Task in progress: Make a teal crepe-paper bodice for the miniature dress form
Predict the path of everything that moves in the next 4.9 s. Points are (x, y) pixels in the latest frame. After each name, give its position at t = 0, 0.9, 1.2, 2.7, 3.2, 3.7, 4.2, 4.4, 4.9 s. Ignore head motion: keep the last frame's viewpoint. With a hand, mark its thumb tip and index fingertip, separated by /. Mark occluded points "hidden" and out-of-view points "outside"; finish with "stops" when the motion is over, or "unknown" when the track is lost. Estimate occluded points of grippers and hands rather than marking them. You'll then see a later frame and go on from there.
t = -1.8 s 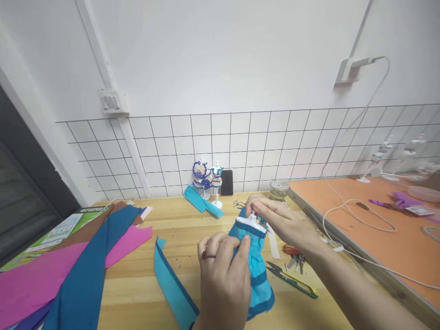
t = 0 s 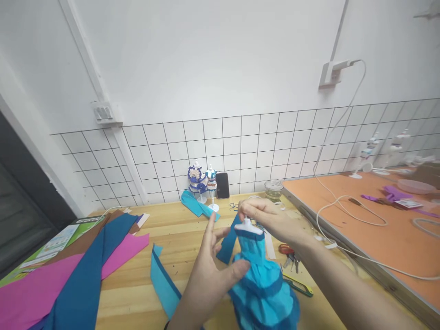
miniature dress form with teal ruffled dress: (260, 280) (236, 259) (236, 255) (217, 253) (214, 254) (214, 253) (217, 241) (217, 240) (217, 237)
left hand: (243, 257)/(212, 214) (240, 239)/(225, 212) (236, 244)/(221, 215) (213, 227)/(211, 215) (208, 228)/(207, 217) (208, 228)/(208, 218) (197, 231)/(199, 224) (202, 238)/(202, 226) (213, 246)/(216, 253)
right hand: (241, 206)/(243, 224) (225, 208)/(227, 220) (230, 198)/(236, 212) (213, 208)/(212, 214) (220, 223)/(212, 224) (220, 222)/(212, 222) (225, 205)/(219, 210) (222, 203)/(216, 210) (222, 202)/(218, 208)

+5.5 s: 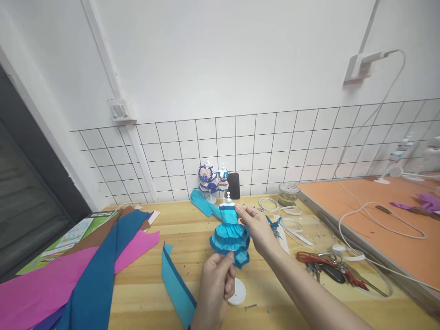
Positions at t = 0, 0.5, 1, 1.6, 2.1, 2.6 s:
miniature dress form with teal ruffled dress: (230, 241) (217, 228) (207, 215) stops
long turquoise paper strip with dark teal edge: (178, 292) (178, 292) (178, 292) (178, 292) (182, 317) outside
left hand: (235, 250)/(231, 269) (224, 273)/(227, 267) unknown
right hand: (237, 205)/(234, 213) (226, 195)/(220, 199) (212, 194)/(210, 192) (224, 195)/(223, 194) (217, 329)/(207, 299) outside

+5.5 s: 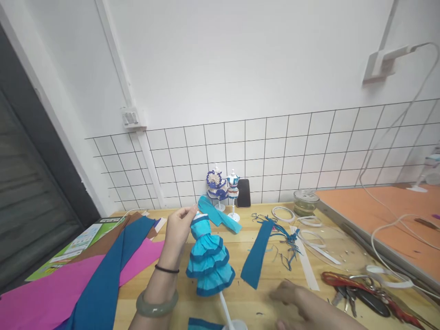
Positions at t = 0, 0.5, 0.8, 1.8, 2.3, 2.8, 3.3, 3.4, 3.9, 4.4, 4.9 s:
miniature dress form with teal ruffled dress: (210, 265) (217, 281) (217, 283) (224, 288) (223, 284) (225, 285) (226, 287) (226, 288) (222, 281) (224, 286) (208, 275)
left hand: (199, 206)/(200, 212) (211, 219)/(210, 234) (212, 222)/(213, 237) (217, 224)/(217, 238) (212, 221)/(212, 235) (213, 222)/(213, 235) (215, 224)/(217, 237) (216, 224)/(217, 238) (210, 220)/(212, 230) (213, 222)/(216, 232) (191, 215)/(192, 215)
right hand: (282, 323)/(270, 300) (224, 261)/(217, 253) (225, 267)/(214, 262) (227, 248)/(226, 232) (221, 277)/(221, 235) (226, 256)/(226, 232) (224, 264)/(226, 231) (221, 266)/(225, 231) (226, 264)/(224, 232) (222, 263)/(221, 234) (233, 244)/(228, 229)

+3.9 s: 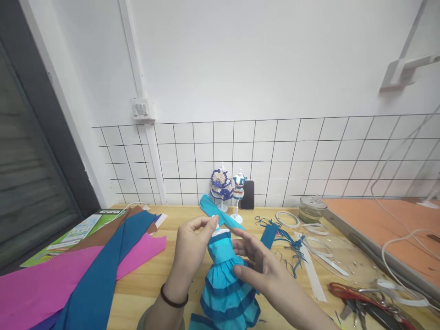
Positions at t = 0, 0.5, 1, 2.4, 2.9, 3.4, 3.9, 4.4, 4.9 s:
miniature dress form with teal ruffled dress: (226, 282) (228, 288) (212, 275) (207, 247) stops
long turquoise paper strip with dark teal edge: (200, 323) (200, 323) (200, 323) (200, 323) (200, 323) (200, 323) (200, 323) outside outside
left hand: (219, 217)/(220, 228) (222, 219)/(224, 230) (199, 211)/(199, 211) (203, 210)/(204, 206) (201, 208)/(201, 202) (186, 213)/(181, 203) (252, 286)/(257, 276) outside/(243, 329) outside
right hand: (235, 265)/(232, 231) (231, 263)/(229, 233) (242, 243)/(235, 229) (239, 250)/(234, 240) (238, 252)/(233, 242) (242, 253)/(235, 243) (254, 247)/(247, 236) (260, 265)/(248, 255) (261, 296)/(245, 285)

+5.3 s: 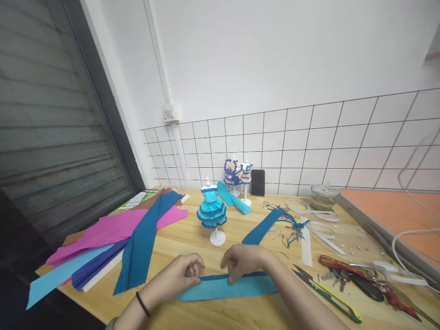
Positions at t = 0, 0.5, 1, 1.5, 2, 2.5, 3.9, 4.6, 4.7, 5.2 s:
long turquoise paper strip with dark teal edge: (223, 288) (192, 288) (175, 292) (144, 285) (140, 275) (164, 256) (167, 261) stops
left hand: (198, 282)/(204, 274) (173, 285)/(178, 268) (162, 289)/(156, 301) (133, 282)/(129, 293) (137, 269)/(133, 280) (163, 253)/(165, 249) (204, 223)/(207, 221) (204, 220)/(204, 220) (202, 220)/(202, 219) (203, 219)/(204, 216)
right hand: (232, 286)/(223, 272) (237, 273)/(237, 275) (232, 261)/(234, 266) (224, 259)/(224, 261) (223, 254)/(224, 257) (224, 247)/(224, 251) (226, 223)/(226, 223) (228, 220)/(229, 219) stops

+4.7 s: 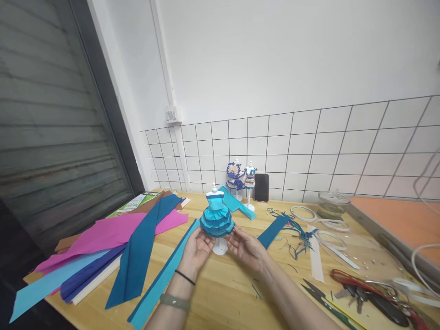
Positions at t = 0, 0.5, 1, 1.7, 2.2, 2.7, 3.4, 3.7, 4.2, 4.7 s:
left hand: (204, 226)/(204, 226) (205, 226)/(206, 222) (206, 228)/(208, 228) (223, 233)/(222, 231) (225, 235)/(224, 232) (226, 238)/(226, 238) (229, 237)/(231, 243) (229, 236)/(231, 237) (228, 235)/(234, 239) (229, 237)/(234, 241)
right hand: (233, 227)/(233, 225) (234, 226)/(233, 225) (234, 227)/(232, 225) (232, 227)/(230, 228) (224, 236)/(223, 238) (220, 238)/(219, 244) (230, 227)/(231, 235) (233, 223)/(230, 232) (233, 223)/(232, 230) (232, 223)/(228, 233)

